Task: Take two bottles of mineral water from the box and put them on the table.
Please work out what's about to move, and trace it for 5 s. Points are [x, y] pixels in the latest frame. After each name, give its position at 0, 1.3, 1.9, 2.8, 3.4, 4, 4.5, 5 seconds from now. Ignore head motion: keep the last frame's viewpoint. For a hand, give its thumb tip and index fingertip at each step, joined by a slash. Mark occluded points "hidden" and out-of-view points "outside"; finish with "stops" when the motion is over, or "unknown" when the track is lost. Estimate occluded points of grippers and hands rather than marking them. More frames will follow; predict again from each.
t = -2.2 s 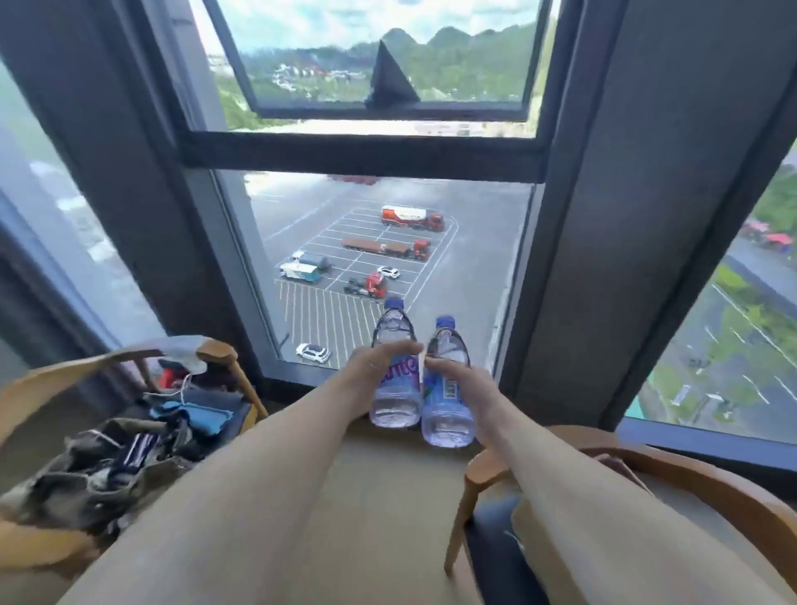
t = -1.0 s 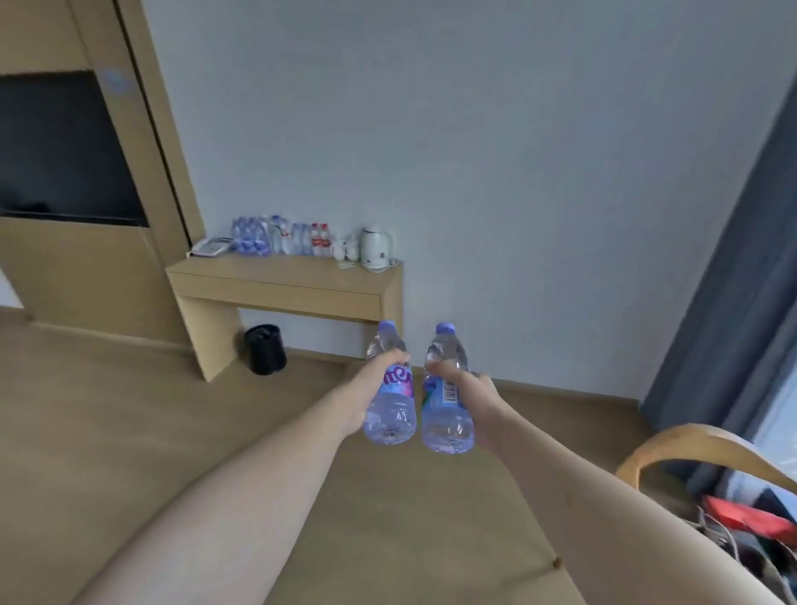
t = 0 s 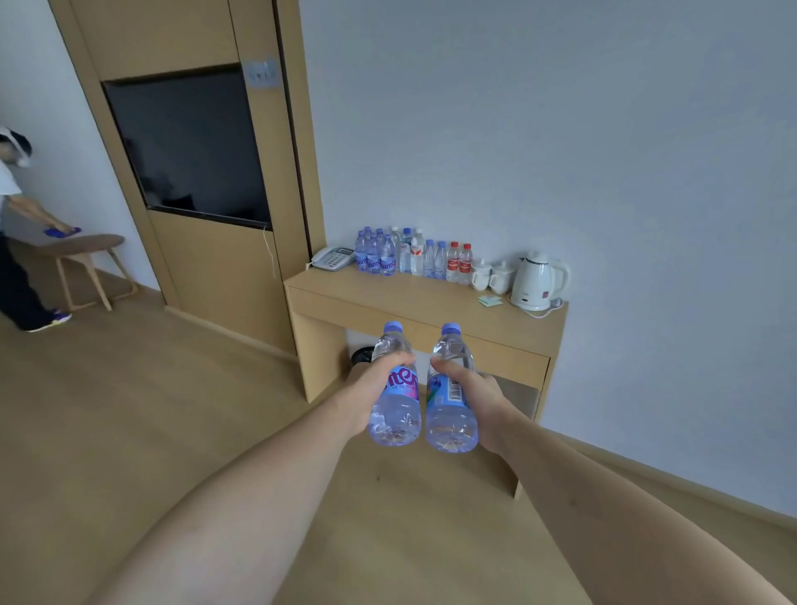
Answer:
clear water bottle with purple cap: [394, 388] [380, 232] [371, 208] [399, 220] [394, 222] [391, 218] [391, 218] [377, 207]
clear water bottle with purple cap: [451, 392] [404, 240] [386, 217] [410, 224] [404, 222] [400, 221] [400, 223] [388, 210]
left hand: [419, 359]/[409, 377] [395, 241]/[391, 258] [397, 234]/[390, 238] [415, 251]/[413, 244] [408, 257]/[407, 248] [398, 249]/[404, 241] [399, 249]/[403, 242] [411, 233]/[411, 226]
right hand: [428, 367]/[437, 380] [411, 245]/[413, 260] [404, 239]/[411, 246] [419, 246]/[426, 251] [416, 245]/[424, 249] [411, 242]/[420, 248] [410, 244]/[420, 249] [417, 230]/[431, 230]

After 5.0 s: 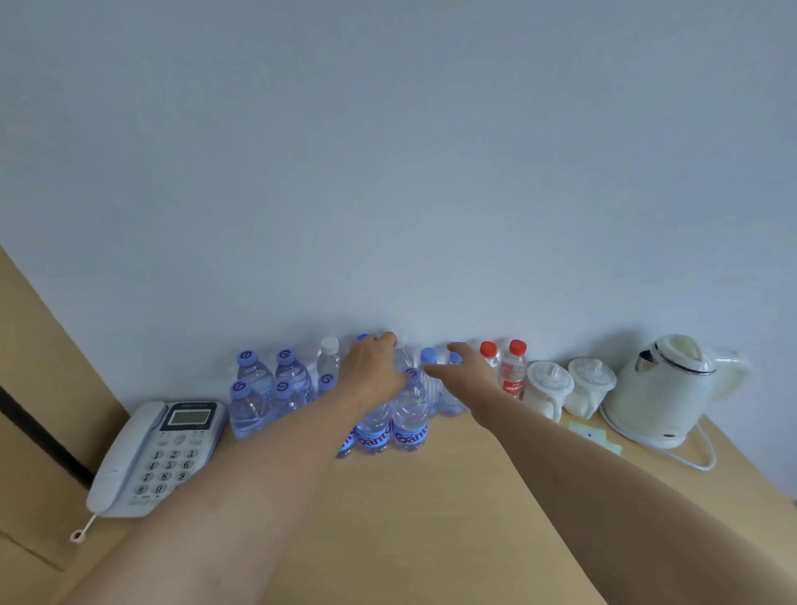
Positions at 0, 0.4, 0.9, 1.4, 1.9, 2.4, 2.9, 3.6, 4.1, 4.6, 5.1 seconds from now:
left hand: [409, 373]/[390, 346] [546, 393]/[537, 360] outside unknown
right hand: [427, 365]/[447, 343] [587, 419]/[616, 389] outside unknown

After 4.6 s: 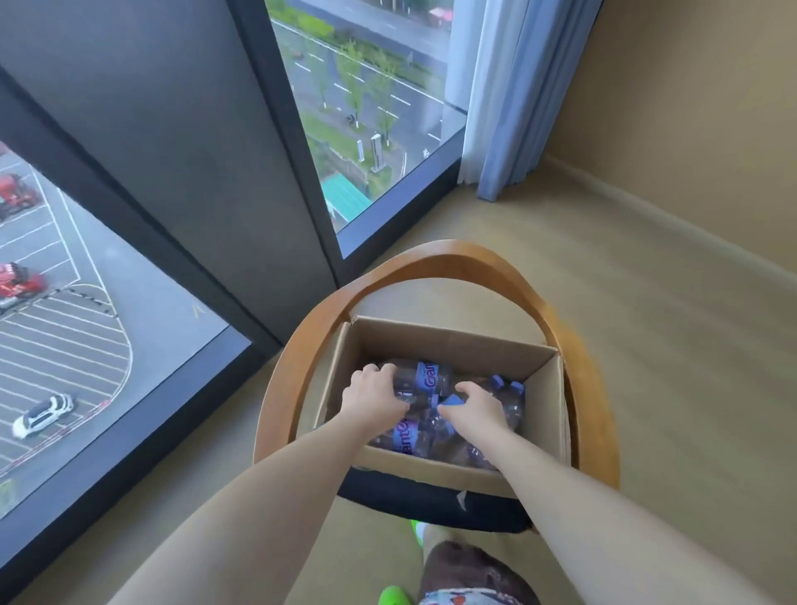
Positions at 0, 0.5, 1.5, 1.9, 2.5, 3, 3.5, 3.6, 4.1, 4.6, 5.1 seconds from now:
clear water bottle with purple cap: hidden [398, 387] [394, 398] [394, 398] [395, 397] [393, 381] [320, 332] [290, 307] outside hidden hidden
water bottle with colorful label: hidden [467, 391] [462, 402] [463, 400] [462, 399] [439, 400] [404, 361] [374, 333] [98, 253] hidden hidden
left hand: [408, 400]/[394, 369] [407, 400]/[395, 381] [403, 418]/[402, 382] [401, 421]/[404, 381] [406, 413]/[406, 382] [417, 368]/[407, 371] [351, 285]/[345, 301] [328, 277]/[333, 278] outside unknown
right hand: [439, 404]/[456, 383] [443, 389]/[466, 388] [443, 391]/[489, 399] [442, 396]/[485, 401] [444, 389]/[486, 399] [433, 386]/[437, 387] [376, 325]/[383, 328] [350, 286]/[343, 302] outside/[38, 209] unknown

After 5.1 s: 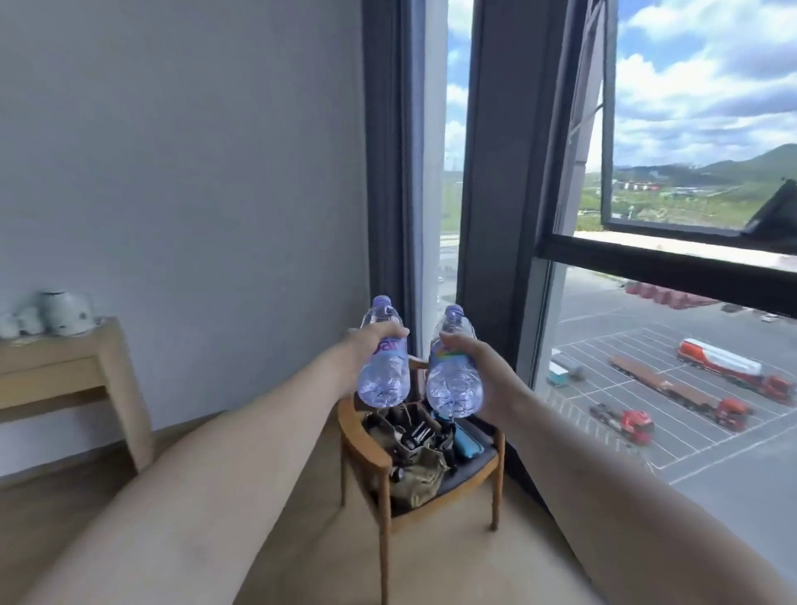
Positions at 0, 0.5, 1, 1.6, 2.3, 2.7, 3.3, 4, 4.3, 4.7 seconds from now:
clear water bottle with purple cap: [382, 355] [16, 384] outside outside outside outside outside outside outside outside
water bottle with colorful label: [453, 365] [91, 371] outside outside outside outside outside outside outside outside
left hand: [410, 336]/[397, 345] [131, 363]/[126, 379] outside outside outside outside outside outside outside outside
right hand: [436, 342]/[435, 355] [158, 357]/[168, 373] outside/[1, 348] outside outside outside outside outside outside outside

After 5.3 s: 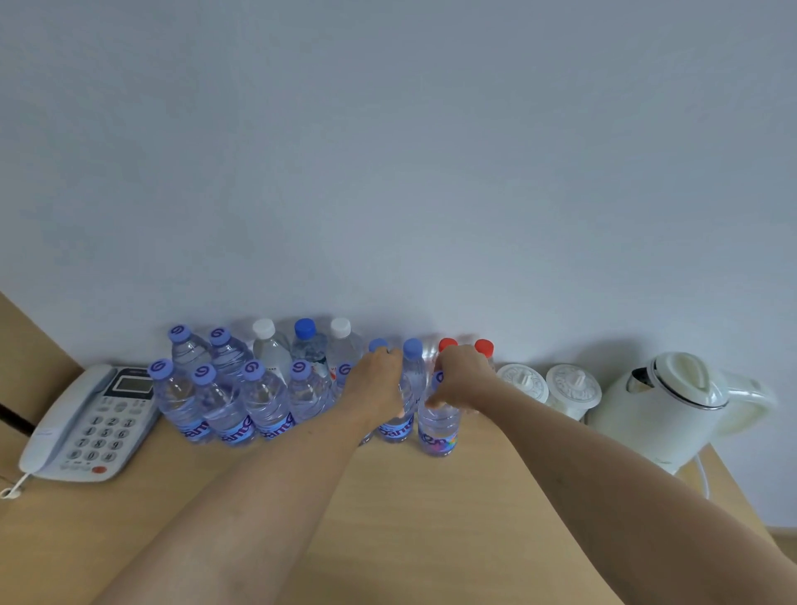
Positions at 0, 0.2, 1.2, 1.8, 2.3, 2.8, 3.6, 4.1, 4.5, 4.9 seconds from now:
clear water bottle with purple cap: [396, 407] [398, 405] [392, 407] [372, 441] [372, 441] hidden hidden hidden hidden hidden
water bottle with colorful label: [438, 415] [439, 406] [431, 408] [426, 440] [426, 440] hidden hidden hidden hidden hidden
left hand: [386, 395]/[392, 374] [387, 391]/[394, 365] [388, 397]/[397, 358] [433, 354]/[428, 306] [651, 453]/[654, 387] outside unknown
right hand: [431, 403]/[445, 386] [438, 389]/[432, 368] [425, 394]/[433, 365] [459, 386]/[473, 338] [664, 499]/[717, 425] unknown

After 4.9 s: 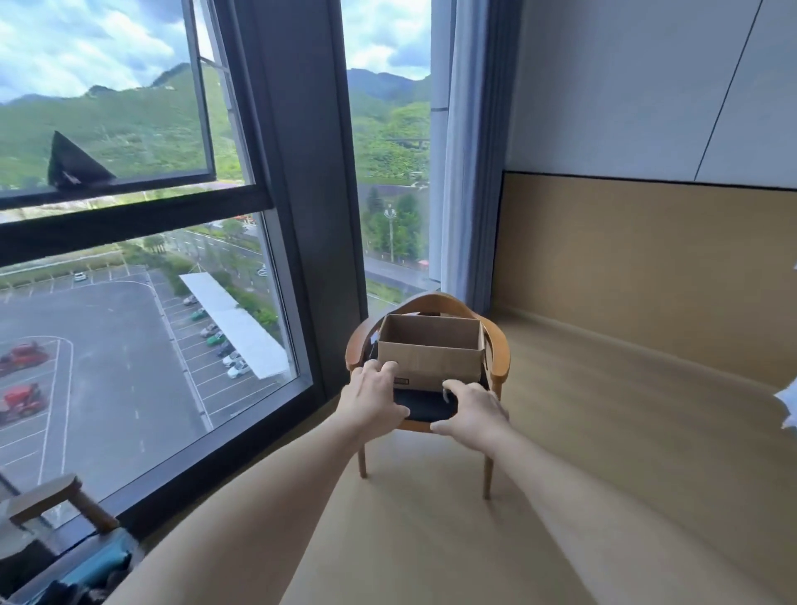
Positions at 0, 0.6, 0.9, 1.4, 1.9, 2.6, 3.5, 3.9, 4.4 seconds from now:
clear water bottle with purple cap: hidden hidden hidden [413, 371] [413, 371] [412, 372] [414, 354] [397, 324] [310, 297]
clear water bottle with purple cap: hidden hidden hidden [462, 359] [462, 359] [464, 364] [447, 346] [425, 316] [342, 294]
left hand: [405, 407]/[397, 372] [405, 325]/[400, 305] [401, 298]/[397, 285] [417, 308]/[414, 297] [426, 336]/[420, 334] [423, 358]/[421, 363] [425, 338]/[410, 348] [408, 310]/[396, 318] [322, 287]/[319, 287]
right hand: [430, 421]/[444, 387] [406, 333]/[418, 316] [403, 304]/[417, 292] [422, 314]/[433, 307] [434, 337]/[444, 339] [451, 369]/[476, 363] [436, 348]/[457, 348] [416, 319]/[430, 317] [332, 298]/[338, 296]

